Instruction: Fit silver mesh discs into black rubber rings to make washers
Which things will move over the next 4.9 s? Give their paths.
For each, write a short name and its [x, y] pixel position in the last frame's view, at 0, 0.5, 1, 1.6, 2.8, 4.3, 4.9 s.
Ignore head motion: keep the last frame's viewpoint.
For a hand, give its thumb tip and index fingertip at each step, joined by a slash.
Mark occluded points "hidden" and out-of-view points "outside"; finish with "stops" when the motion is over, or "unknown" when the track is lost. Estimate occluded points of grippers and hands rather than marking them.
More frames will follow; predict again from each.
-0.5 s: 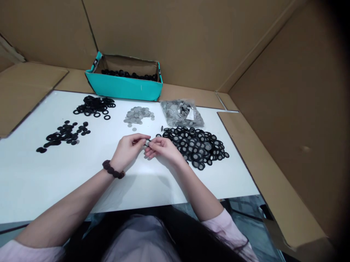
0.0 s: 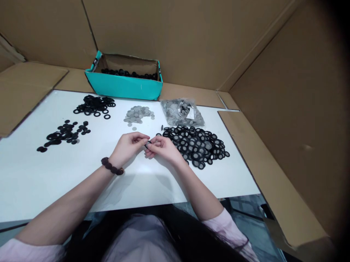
right hand: [144, 145]/[150, 145] [148, 145]/[149, 147] [148, 144]/[150, 146] [146, 146]/[151, 146] [150, 141]/[152, 144] [151, 142]/[152, 145] [148, 143]/[152, 143]

